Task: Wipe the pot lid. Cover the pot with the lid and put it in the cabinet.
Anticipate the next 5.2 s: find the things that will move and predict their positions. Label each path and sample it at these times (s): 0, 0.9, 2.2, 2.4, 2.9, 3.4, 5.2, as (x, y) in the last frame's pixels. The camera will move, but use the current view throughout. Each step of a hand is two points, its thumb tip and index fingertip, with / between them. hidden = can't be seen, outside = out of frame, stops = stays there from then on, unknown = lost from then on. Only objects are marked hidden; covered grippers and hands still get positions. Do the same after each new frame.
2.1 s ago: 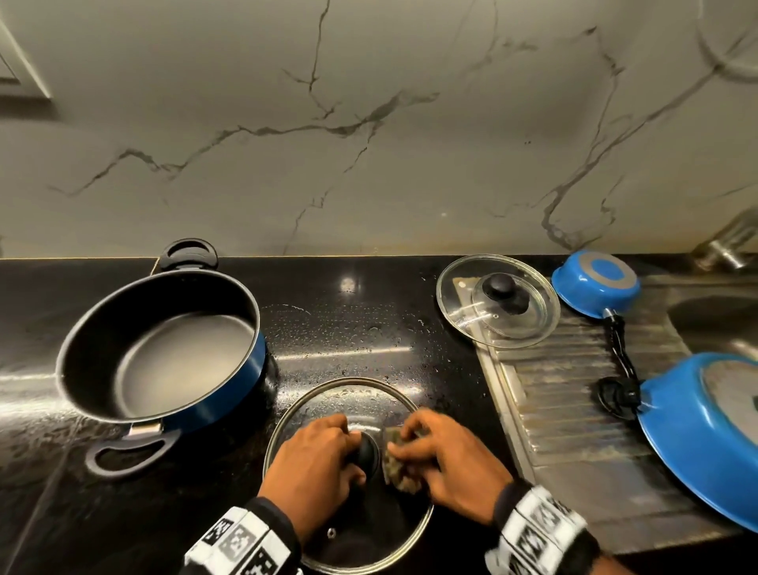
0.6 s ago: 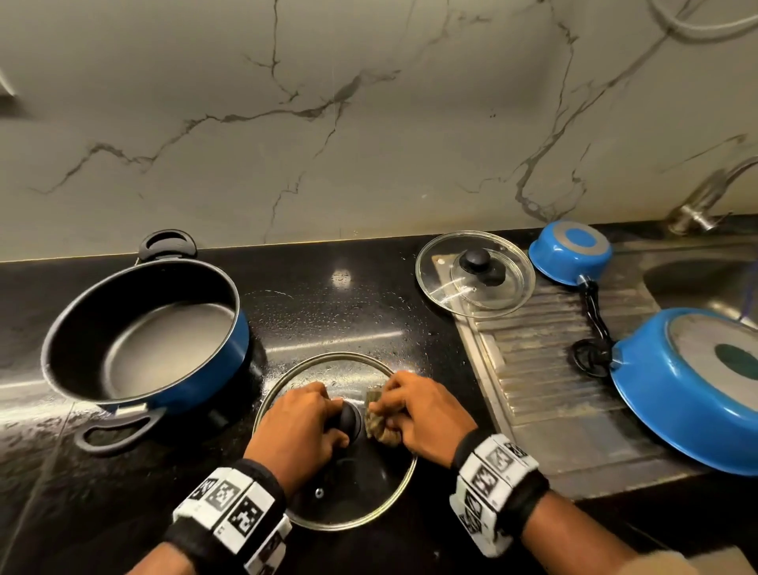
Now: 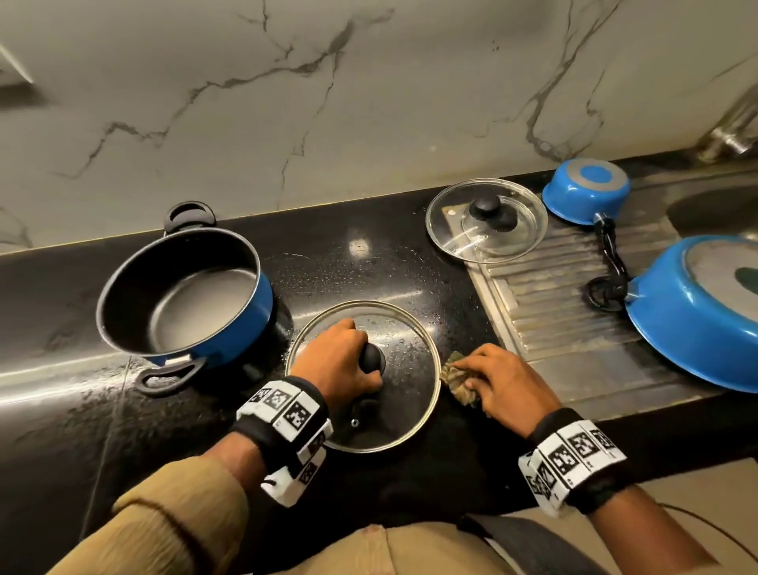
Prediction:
large glass lid with black knob: (365, 376) (152, 275) (196, 294) (194, 303) (189, 304) (163, 320) (163, 320)
crumpled brown checked cloth: (459, 378) (458, 384) (431, 389) (431, 389) (429, 391) (408, 386) hidden
left hand: (381, 374)/(363, 361) (135, 252)/(121, 249) (174, 283)/(171, 269) (170, 291)/(164, 281) (173, 292)/(171, 260) (142, 344)/(153, 320) unknown
right hand: (471, 386)/(455, 369) (481, 414)/(466, 383) (460, 416)/(448, 386) (461, 419)/(448, 388) (460, 417)/(448, 390) (427, 435)/(427, 403) outside

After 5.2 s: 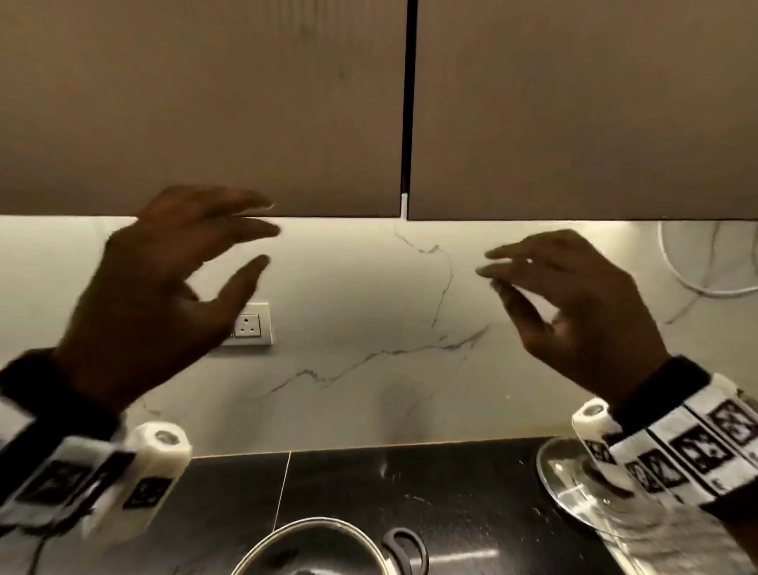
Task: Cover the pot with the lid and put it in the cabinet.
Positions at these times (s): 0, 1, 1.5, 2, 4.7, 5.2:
large glass lid with black knob: (310, 555) (310, 555) (310, 555) (310, 555) outside (226, 303)
blue two-handled pot with smooth grey interior: (338, 561) (338, 561) (338, 561) (338, 561) outside (253, 379)
brown cabinet door: (201, 107) outside outside outside stops
brown cabinet door: (586, 109) outside outside outside hidden hidden
left hand: (257, 240)/(261, 212) (314, 216)/(353, 75) unknown
right hand: (499, 283)/(485, 268) (510, 217)/(510, 106) unknown

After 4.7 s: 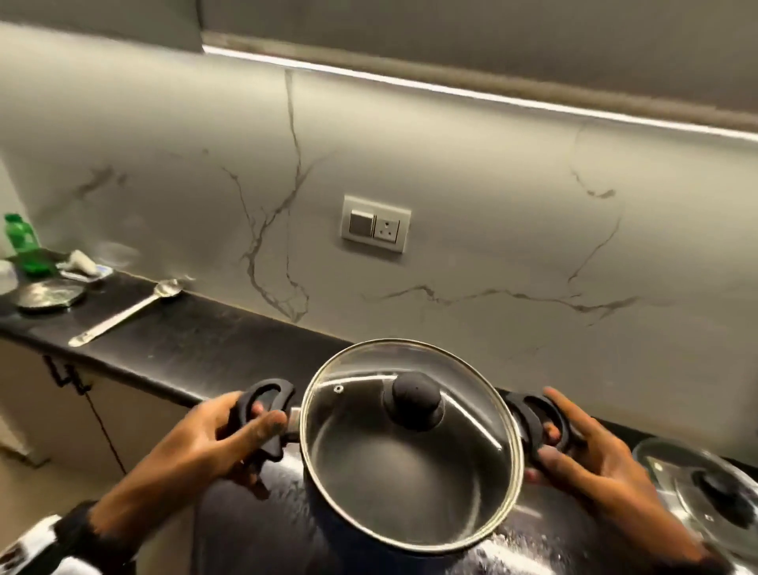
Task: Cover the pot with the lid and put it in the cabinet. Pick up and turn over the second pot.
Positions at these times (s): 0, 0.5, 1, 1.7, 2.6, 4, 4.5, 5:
large glass lid with black knob: (411, 441) (444, 174) outside outside outside outside hidden hidden
blue two-handled pot with smooth grey interior: (410, 468) (435, 240) outside outside outside outside hidden hidden

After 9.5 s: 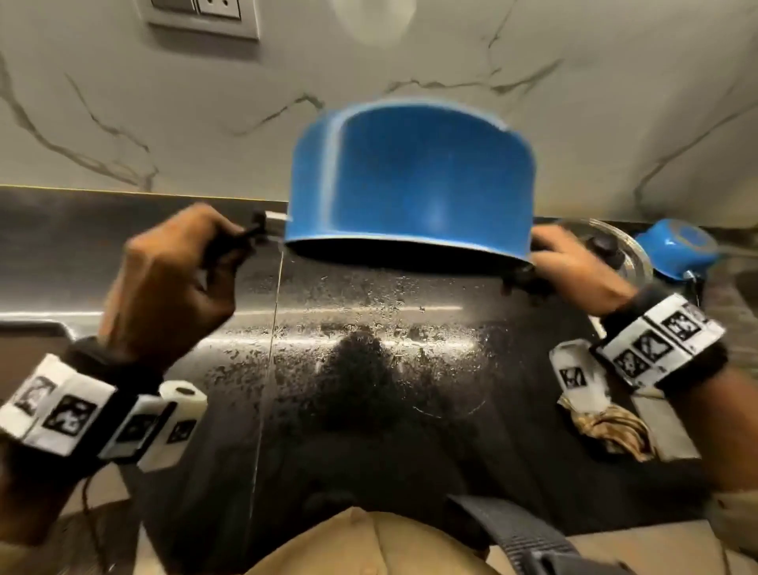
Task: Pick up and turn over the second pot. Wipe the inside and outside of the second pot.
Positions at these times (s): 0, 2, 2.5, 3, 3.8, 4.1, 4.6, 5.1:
crumpled brown checked cloth: (610, 429) (582, 409) (445, 329) (358, 368) (350, 364) (366, 376) (347, 365) (392, 366)
blue two-handled pot with scratched black interior: (410, 187) (388, 307) (392, 302) (377, 300) (380, 296) (381, 302) stops
left hand: (230, 253)/(234, 246) (288, 315)/(272, 323) (301, 298)/(284, 304) (300, 302)/(295, 269) (308, 305)/(309, 269) (306, 310)/(308, 277) (309, 323)/(312, 290) (307, 316)/(313, 285)
right hand: (513, 268)/(486, 261) (591, 441)/(583, 401) (463, 333)/(438, 300) (364, 370)/(351, 355) (328, 389)/(329, 322) (385, 409)/(347, 358) (327, 395)/(319, 328) (415, 398)/(372, 363)

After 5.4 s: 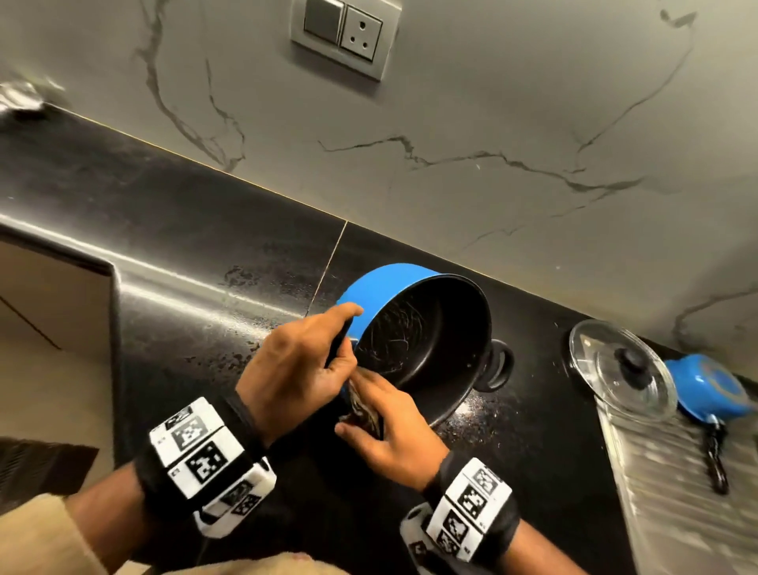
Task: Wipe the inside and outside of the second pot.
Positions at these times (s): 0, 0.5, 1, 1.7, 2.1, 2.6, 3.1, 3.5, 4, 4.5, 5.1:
crumpled brown checked cloth: (362, 411) (380, 388) (357, 389) (319, 390) (383, 381) (337, 367) (405, 358) (347, 414) (366, 337) (325, 355) (323, 400)
blue two-handled pot with scratched black interior: (412, 341) (381, 335) (376, 325) (379, 335) (373, 337) (393, 328) (382, 339) (381, 359) (364, 372) (356, 373) (366, 374)
left hand: (347, 341)/(360, 311) (324, 283)/(300, 225) (308, 345)/(325, 270) (316, 324)/(335, 266) (323, 288)/(338, 252) (329, 347)/(313, 299) (340, 316)/(354, 280) (337, 329)/(337, 306) (310, 353)/(300, 335) (300, 354)/(292, 356) (300, 351)/(294, 351)
right hand: (338, 430)/(338, 367) (394, 429)/(380, 402) (315, 422)/(307, 367) (324, 421)/(297, 369) (394, 418)/(383, 392) (336, 409)/(333, 359) (410, 394)/(402, 360) (357, 431)/(325, 396) (381, 350)/(369, 332) (337, 368)/(327, 353) (367, 429)/(326, 421)

